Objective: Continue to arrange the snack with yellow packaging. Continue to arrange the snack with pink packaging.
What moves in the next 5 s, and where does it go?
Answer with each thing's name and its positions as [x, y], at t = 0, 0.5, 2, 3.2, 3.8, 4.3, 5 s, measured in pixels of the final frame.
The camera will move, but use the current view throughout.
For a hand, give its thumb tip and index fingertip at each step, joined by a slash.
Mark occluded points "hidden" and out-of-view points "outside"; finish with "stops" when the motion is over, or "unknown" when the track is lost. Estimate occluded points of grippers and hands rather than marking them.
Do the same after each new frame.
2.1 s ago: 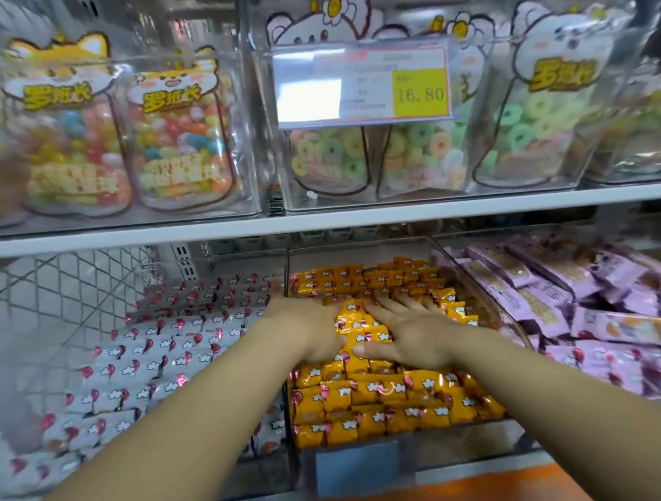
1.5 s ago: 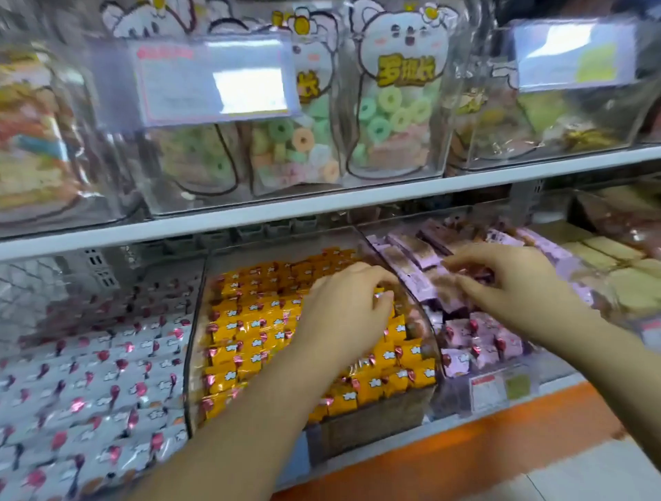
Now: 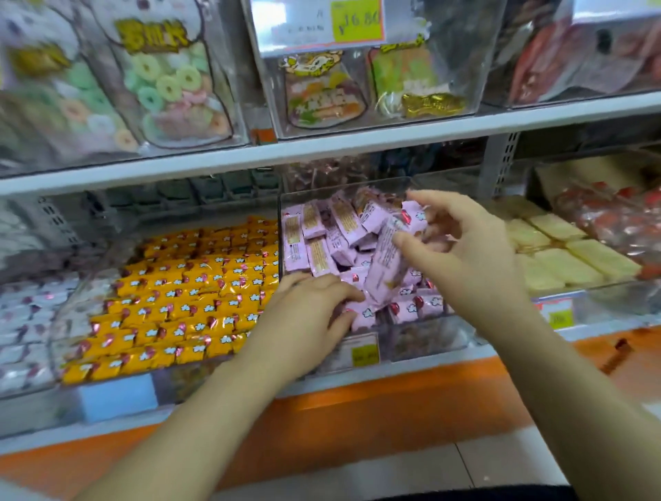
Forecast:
pink wrapped snack bar: [385, 260] [395, 270] [433, 300] [433, 300] [433, 300] hidden hidden
pink wrapped snack bar: hidden [420, 201] [425, 214] [506, 219] [531, 242] [510, 255] [499, 257]
left hand: [359, 305]/[367, 286] [346, 314]/[352, 302] [377, 296]/[381, 294] [462, 219]/[470, 196] [488, 246]/[492, 230] [455, 281]/[450, 281] [451, 283]/[447, 285]
right hand: [395, 231]/[404, 190] [395, 240]/[410, 224] [421, 245]/[419, 218] [552, 218]/[558, 202] [526, 238]/[536, 169] [511, 245]/[518, 202] [503, 251]/[506, 219]

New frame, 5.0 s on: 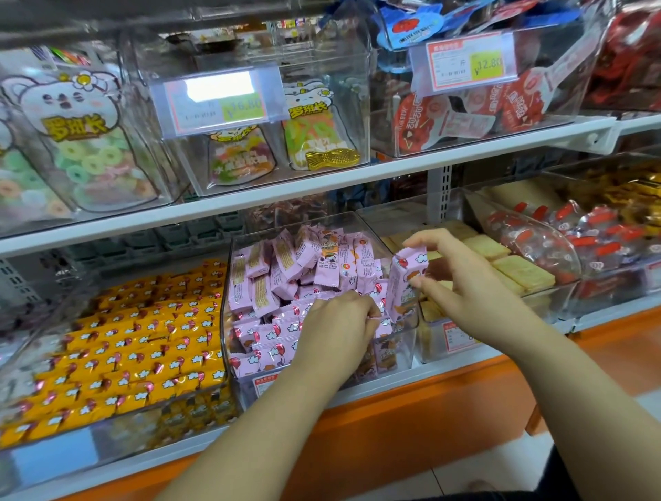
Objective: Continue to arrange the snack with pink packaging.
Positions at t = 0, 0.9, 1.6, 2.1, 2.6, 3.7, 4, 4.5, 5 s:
pink wrapped snack bar: [404, 281] [392, 303] [390, 300] hidden hidden hidden hidden hidden hidden
pink wrapped snack bar: [263, 295] [263, 295] [263, 295] [263, 295] [260, 293] [259, 285] [258, 284] [245, 298] [231, 309]
left hand: [378, 307]/[378, 310] [378, 307]/[380, 309] [364, 341]/[361, 314] [320, 325]/[325, 297] [244, 325]/[252, 312] [232, 305]/[231, 275] [228, 308]/[231, 288] [235, 305]/[220, 253] [232, 304]/[230, 257]
right hand: [409, 275]/[401, 248] [395, 313]/[387, 314] [403, 319]/[374, 298] [342, 309]/[333, 301] [276, 330]/[259, 312] [286, 254]/[285, 259] [261, 272]/[265, 261] [242, 288]/[245, 273] [262, 324]/[264, 321]

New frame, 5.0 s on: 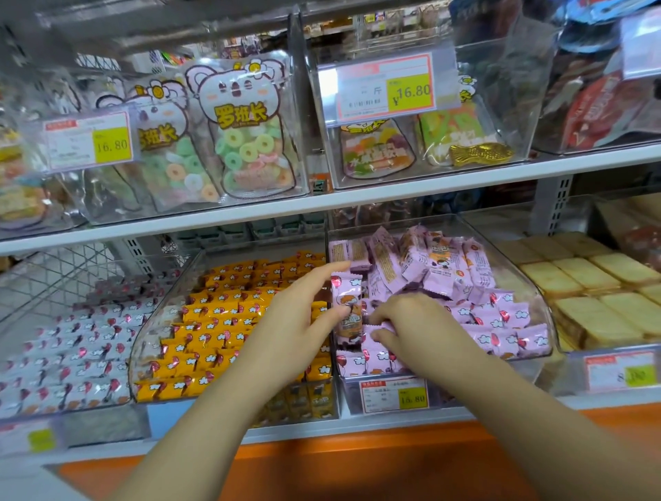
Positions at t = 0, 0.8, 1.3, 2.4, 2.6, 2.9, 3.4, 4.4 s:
pink wrapped snack bar: [439, 263] [439, 263] [439, 263] [439, 270] [446, 250] [469, 241] [398, 273] [359, 277]
left hand: [351, 302]/[358, 253] [368, 347]/[368, 330] [350, 364]/[342, 364] [391, 295]/[401, 250] [377, 288]/[396, 246] [371, 276]/[391, 240] [380, 253]/[376, 234] [364, 278]/[343, 251]
right hand: [368, 325]/[367, 321] [371, 321]/[374, 329] [368, 350]/[380, 353] [430, 300]/[435, 259] [451, 267]/[448, 236] [476, 261]/[464, 224] [433, 313]/[394, 286] [416, 305]/[405, 309]

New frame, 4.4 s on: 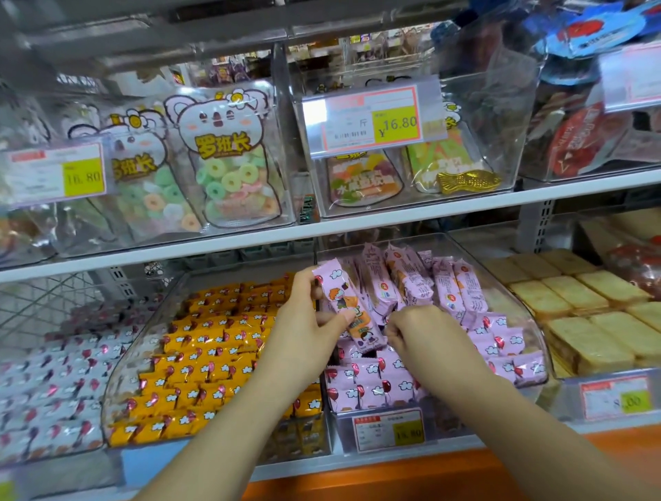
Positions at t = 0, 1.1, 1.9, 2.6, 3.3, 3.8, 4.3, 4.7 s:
pink wrapped snack bar: [349, 305] [361, 332] hidden hidden hidden hidden hidden hidden
pink wrapped snack bar: [447, 286] [447, 286] [447, 286] [447, 286] [474, 285] [508, 271] [506, 272] [474, 266]
left hand: [354, 306]/[332, 277] [360, 341]/[348, 306] [370, 343]/[367, 338] [411, 364]/[397, 323] [456, 305]/[452, 274] [432, 281]/[434, 262] [464, 260]/[435, 221] [458, 256]/[445, 229]
right hand: [407, 331]/[397, 335] [399, 327]/[397, 341] [434, 342]/[415, 329] [416, 375]/[393, 329] [474, 308]/[468, 283] [521, 300]/[513, 271] [530, 294]/[524, 270] [508, 306]/[504, 290]

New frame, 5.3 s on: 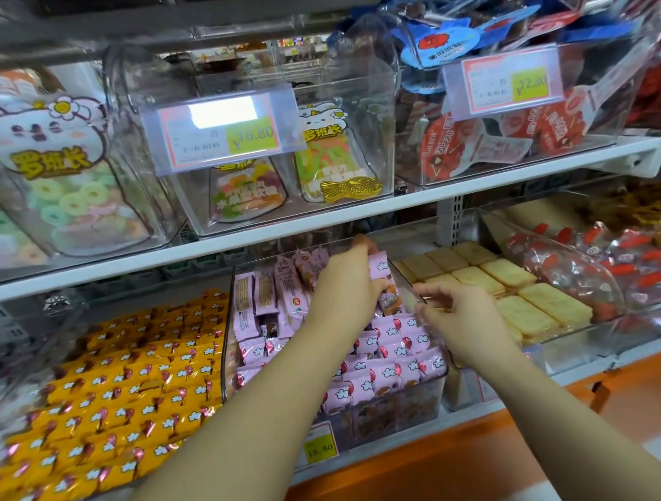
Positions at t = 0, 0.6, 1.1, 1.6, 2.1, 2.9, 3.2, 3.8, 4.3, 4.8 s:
pink wrapped snack bar: [384, 284] [400, 302] [391, 304] [393, 304] [386, 297] [389, 299] [389, 299] [386, 296] hidden hidden
left hand: [389, 276]/[373, 247] [391, 298]/[393, 300] [390, 310]/[385, 295] [398, 315]/[375, 311] [378, 278]/[370, 284] [359, 292]/[367, 281] [364, 285]/[374, 287] [353, 318]/[394, 302] [363, 306]/[397, 299] [275, 309]/[300, 293]
right hand: [414, 299]/[408, 290] [414, 301]/[408, 289] [413, 301]/[407, 290] [412, 299]/[410, 287] [414, 297]/[404, 282] [403, 302]/[387, 267] [405, 294]/[391, 274] [418, 304]/[404, 286] [413, 301]/[403, 283] [375, 313]/[358, 304]

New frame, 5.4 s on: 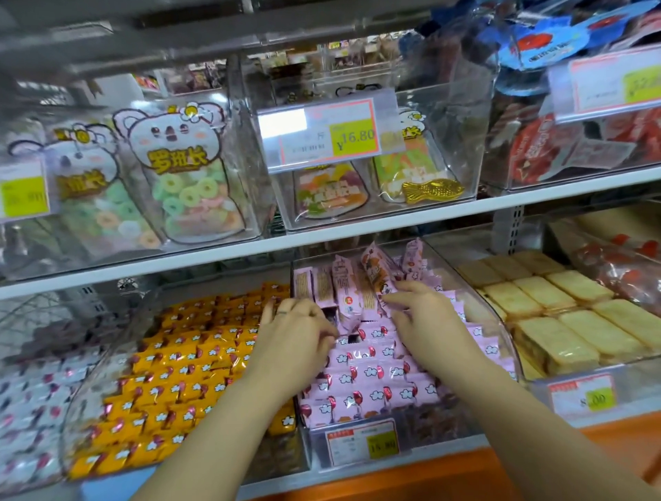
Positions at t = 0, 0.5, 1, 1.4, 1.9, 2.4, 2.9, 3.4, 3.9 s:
pink wrapped snack bar: [347, 293] [352, 287] [352, 279] [362, 288] [370, 285] [363, 299] [351, 290] [315, 301] [335, 304]
pink wrapped snack bar: [380, 275] [388, 280] [440, 269] [428, 276] hidden hidden hidden hidden hidden
left hand: [337, 326]/[342, 322] [371, 317]/[356, 276] [358, 301]/[354, 273] [344, 306]/[354, 281] [325, 315]/[331, 307] [323, 320]/[326, 315] [323, 322]/[321, 292] [317, 293]/[304, 263] [337, 291]/[326, 266]
right hand: [395, 305]/[382, 293] [394, 305]/[407, 291] [442, 299]/[453, 288] [415, 292]/[428, 254] [381, 274]/[388, 252] [374, 282]/[377, 258] [369, 282]/[383, 267] [375, 315]/[370, 317] [394, 309]/[384, 316]

